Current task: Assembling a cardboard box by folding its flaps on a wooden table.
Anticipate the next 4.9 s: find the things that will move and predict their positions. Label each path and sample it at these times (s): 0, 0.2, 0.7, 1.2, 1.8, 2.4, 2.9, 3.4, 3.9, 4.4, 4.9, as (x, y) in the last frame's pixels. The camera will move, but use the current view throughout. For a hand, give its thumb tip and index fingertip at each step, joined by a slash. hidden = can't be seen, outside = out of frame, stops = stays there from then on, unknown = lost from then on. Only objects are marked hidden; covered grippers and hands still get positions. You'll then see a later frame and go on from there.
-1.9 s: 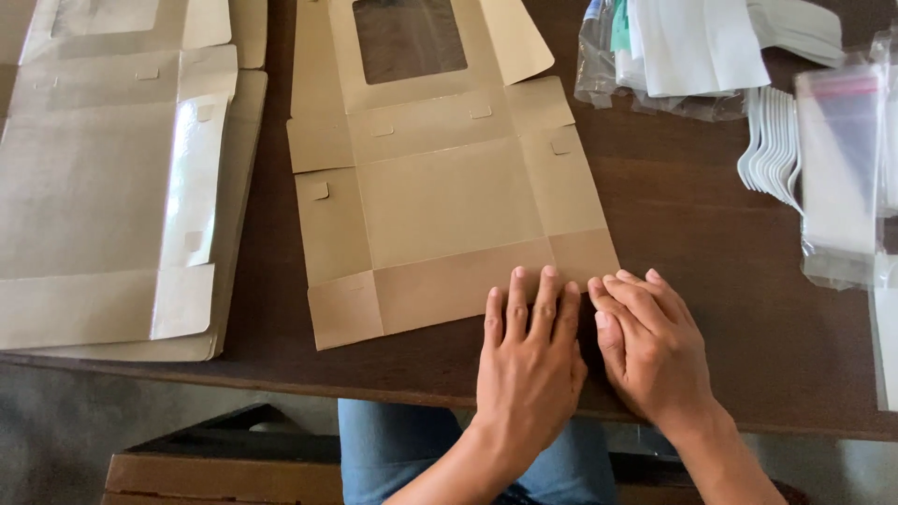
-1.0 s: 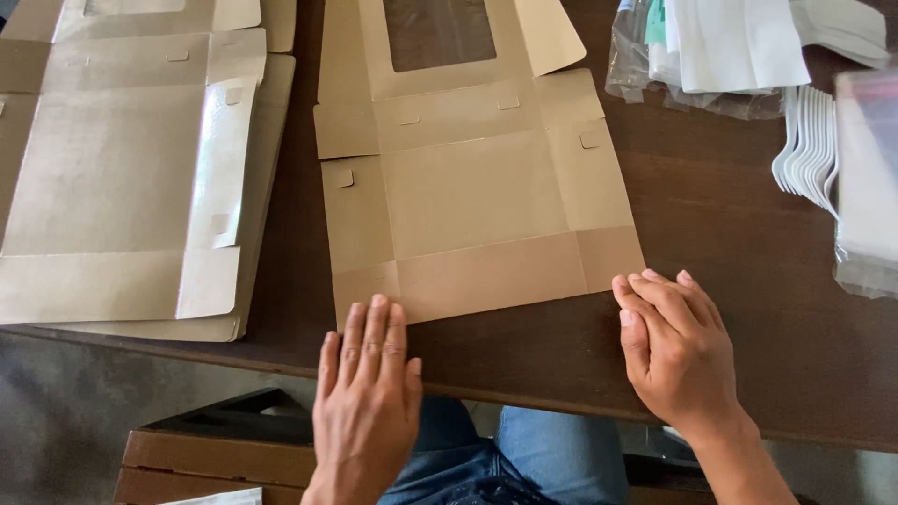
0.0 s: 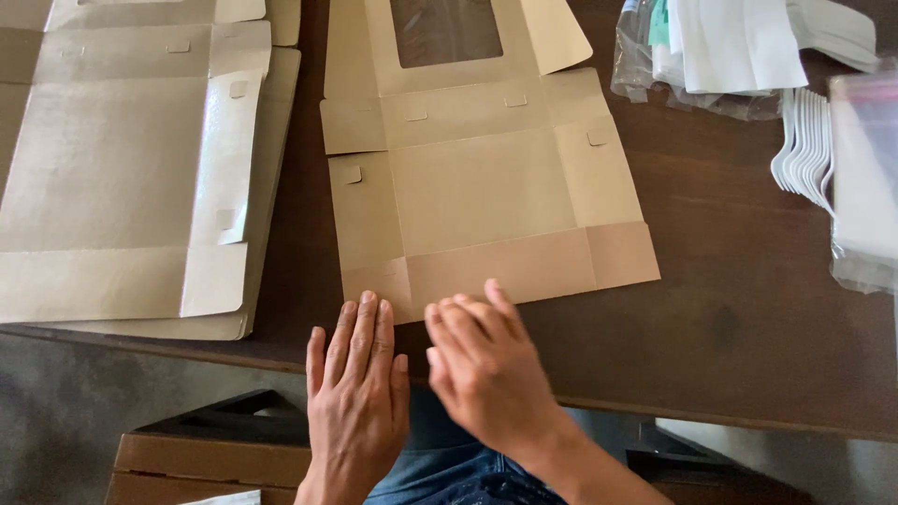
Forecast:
left hand: (402, 360)/(385, 307) (395, 365)/(386, 309) (402, 361)/(385, 307) (423, 366)/(390, 306) (558, 363)/(514, 286) (614, 355)/(585, 282) (507, 376)/(468, 299) (445, 374)/(401, 310) (405, 368)/(397, 315) stops
right hand: (432, 351)/(427, 310) (401, 355)/(395, 314) (503, 334)/(494, 301) (632, 306)/(621, 278) (639, 305)/(624, 278) (639, 305)/(624, 277) (641, 305)/(624, 279) (578, 319)/(570, 288) (416, 354)/(414, 317) (429, 344)/(424, 313) (566, 312)/(554, 289)

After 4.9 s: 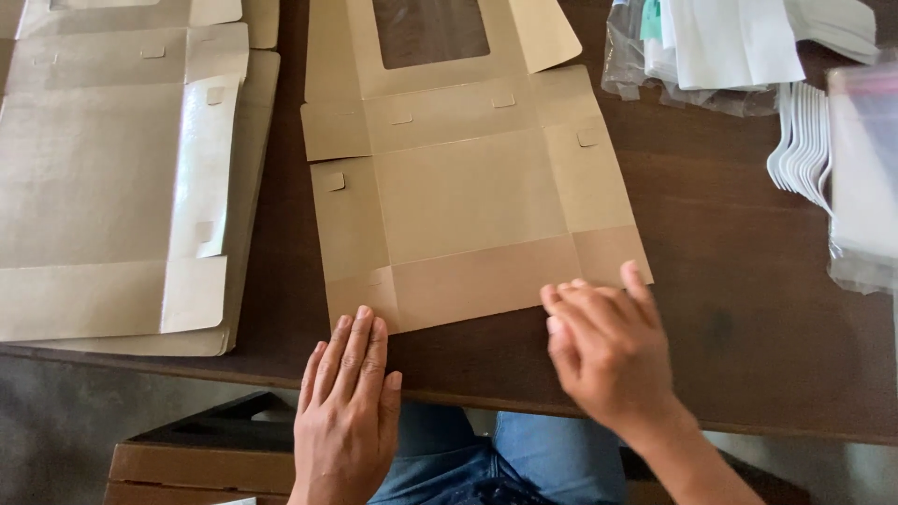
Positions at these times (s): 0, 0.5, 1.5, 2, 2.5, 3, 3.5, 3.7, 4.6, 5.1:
left hand: (396, 377)/(380, 322) (461, 378)/(412, 310) (590, 354)/(570, 291) (457, 375)/(449, 310) (415, 378)/(394, 321) (373, 380)/(372, 321) (385, 370)/(379, 321) (402, 373)/(389, 324) (488, 362)/(495, 299) (585, 348)/(595, 285)
right hand: (555, 320)/(544, 295) (626, 306)/(610, 284) (628, 307)/(611, 283) (627, 308)/(611, 283) (561, 319)/(552, 290) (399, 366)/(399, 333) (446, 349)/(433, 314) (538, 325)/(525, 298) (625, 306)/(611, 284) (626, 308)/(612, 281)

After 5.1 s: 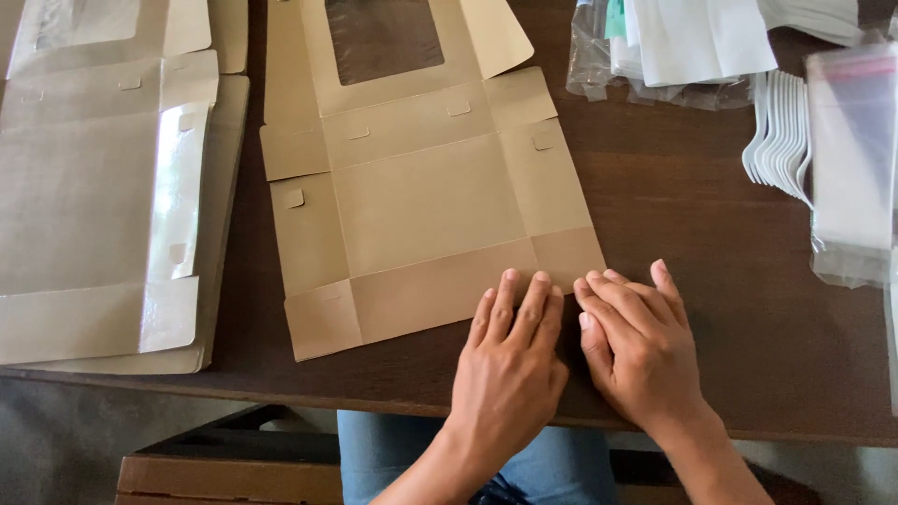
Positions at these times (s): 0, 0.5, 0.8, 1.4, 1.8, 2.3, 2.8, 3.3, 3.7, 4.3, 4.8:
left hand: (551, 355)/(558, 291) (536, 349)/(552, 286) (532, 355)/(552, 284) (505, 354)/(517, 292) (407, 376)/(413, 316) (349, 366)/(352, 327) (337, 358)/(349, 324) (321, 358)/(345, 325) (332, 354)/(348, 325) (357, 360)/(356, 325) (476, 361)/(467, 305)
right hand: (591, 313)/(577, 286) (585, 316)/(577, 281) (583, 315)/(574, 282) (570, 322)/(559, 288) (580, 318)/(565, 287) (571, 317)/(558, 286) (445, 346)/(440, 312) (343, 371)/(345, 338) (414, 360)/(403, 324) (575, 315)/(559, 290) (581, 315)/(566, 287)

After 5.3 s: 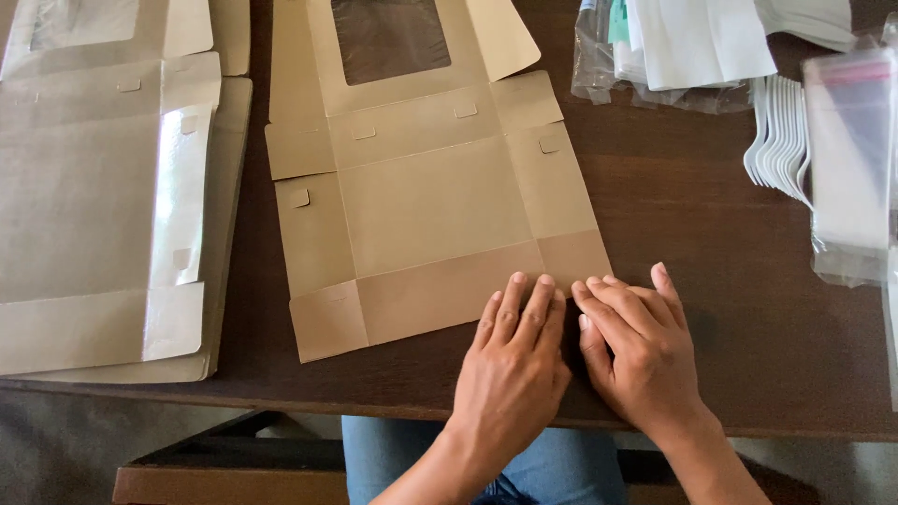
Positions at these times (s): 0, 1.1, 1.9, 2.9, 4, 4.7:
brown cardboard box blank with window: (424, 159) (412, 162) (403, 165) (416, 163) (424, 161) (424, 161)
left hand: (556, 351)/(560, 292) (379, 371)/(365, 327) (344, 373)/(348, 320) (383, 371)/(367, 323) (576, 343)/(564, 286) (434, 375)/(415, 315)
right hand: (589, 314)/(576, 288) (540, 326)/(526, 297) (349, 380)/(340, 343) (568, 316)/(554, 296) (592, 315)/(571, 288) (589, 314)/(572, 290)

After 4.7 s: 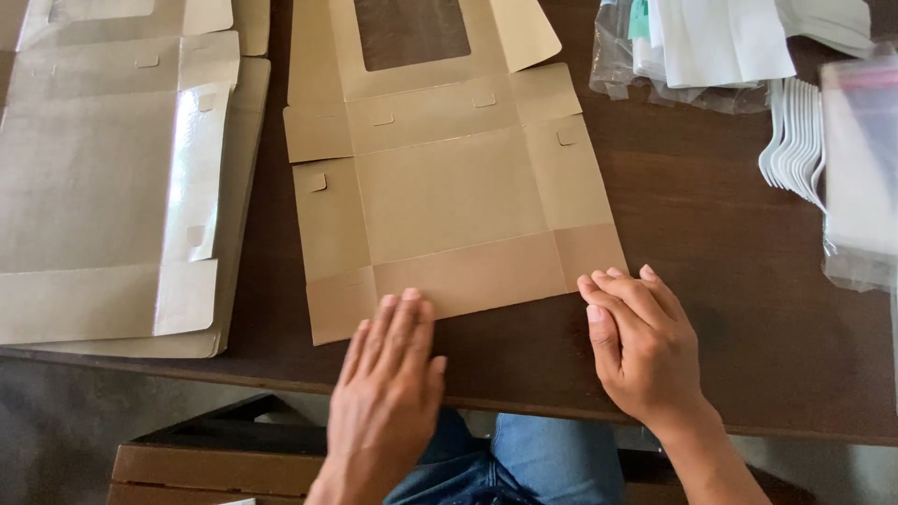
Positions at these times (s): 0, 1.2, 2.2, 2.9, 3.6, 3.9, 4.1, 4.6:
left hand: (443, 363)/(427, 302) (370, 360)/(369, 311) (403, 361)/(387, 315) (574, 329)/(577, 272) (484, 362)/(478, 303) (407, 378)/(389, 324) (403, 379)/(386, 325) (385, 380)/(381, 330)
right hand: (601, 308)/(583, 284) (377, 366)/(379, 345) (599, 315)/(577, 291) (616, 312)/(590, 284) (623, 301)/(610, 268) (596, 306)/(583, 276) (561, 320)/(551, 287) (394, 369)/(386, 333)

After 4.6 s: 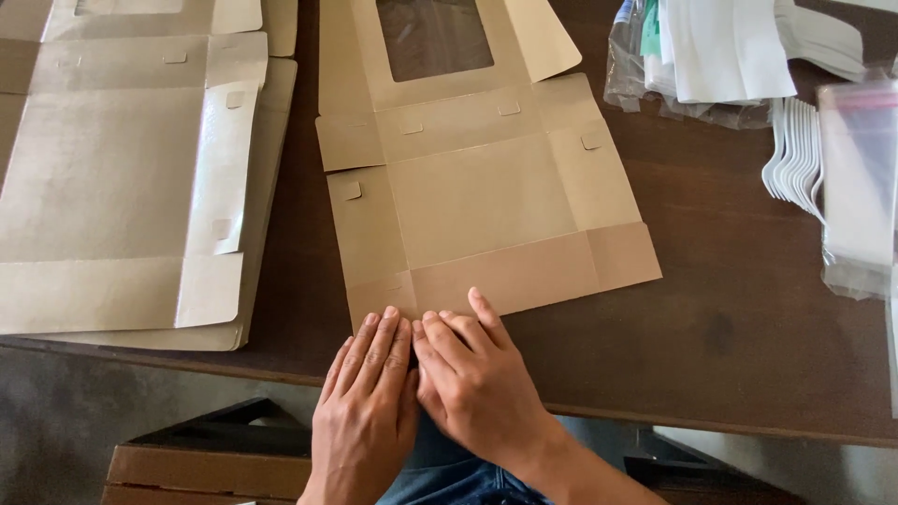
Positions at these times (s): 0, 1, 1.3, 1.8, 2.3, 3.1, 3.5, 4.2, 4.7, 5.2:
brown cardboard box blank with window: (469, 157) (472, 183) (469, 214) (484, 290) (496, 225) (490, 226) (482, 221) (470, 200) stops
left hand: (411, 374)/(407, 325) (427, 416)/(408, 335) (388, 423)/(403, 383) outside/(387, 482) (352, 221)/(332, 238) (411, 231)/(415, 196) (491, 314)/(485, 245) (462, 268)/(473, 222) (461, 267)/(472, 223) (455, 272)/(479, 238)
right hand: (422, 362)/(413, 327) (598, 360)/(599, 278) (606, 426)/(610, 332) (765, 430)/(713, 409) (683, 192)/(704, 173) (587, 193)/(625, 143) (586, 188)/(589, 163) (496, 327)/(490, 287) (498, 334)/(491, 298) (605, 307)/(590, 282)

